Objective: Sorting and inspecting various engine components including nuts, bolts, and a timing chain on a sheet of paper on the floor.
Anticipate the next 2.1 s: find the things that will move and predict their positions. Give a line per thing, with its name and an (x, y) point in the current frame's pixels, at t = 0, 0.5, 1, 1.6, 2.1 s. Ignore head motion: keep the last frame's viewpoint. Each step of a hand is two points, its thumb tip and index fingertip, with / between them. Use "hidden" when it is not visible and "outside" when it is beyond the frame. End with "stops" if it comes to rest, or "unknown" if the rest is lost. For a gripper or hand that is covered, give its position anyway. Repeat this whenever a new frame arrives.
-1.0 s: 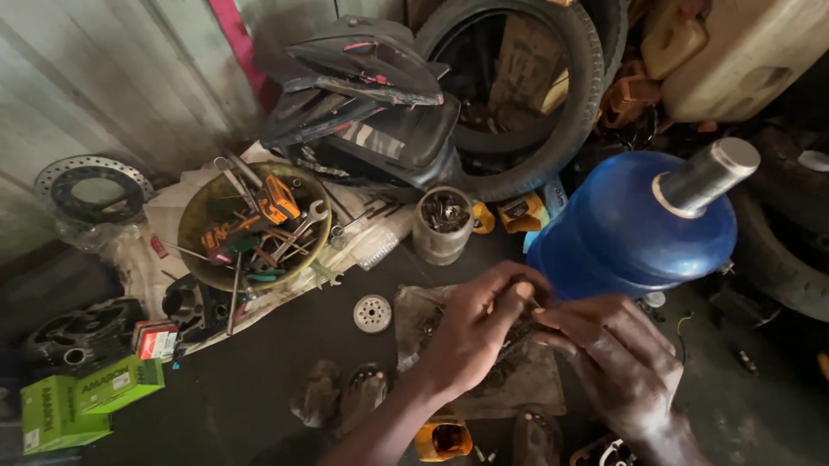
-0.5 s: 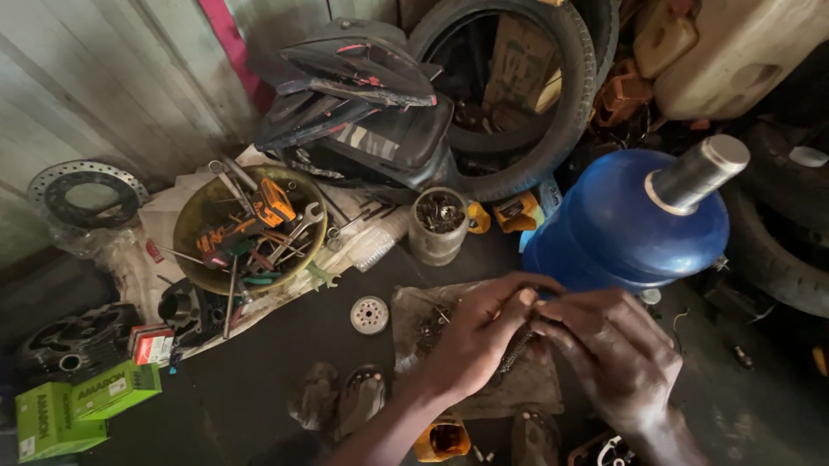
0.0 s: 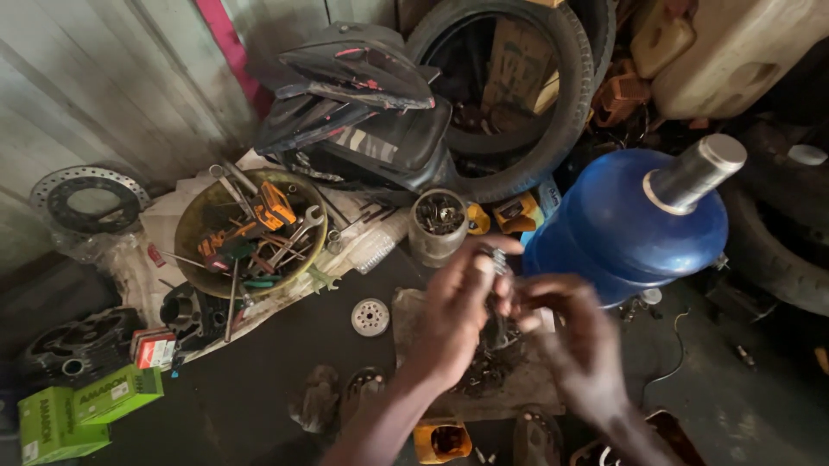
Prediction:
dark metal timing chain: (499, 300) (465, 279) (449, 277) (448, 278) (461, 285)
left hand: (486, 263)/(521, 259) (443, 237)/(450, 198) (386, 220)/(404, 220) (395, 219)/(415, 225) (422, 224)/(439, 227)
right hand: (525, 322)/(533, 294) (469, 324)/(477, 297) (496, 314)/(493, 295) (493, 315)/(482, 292) (496, 301)/(469, 296)

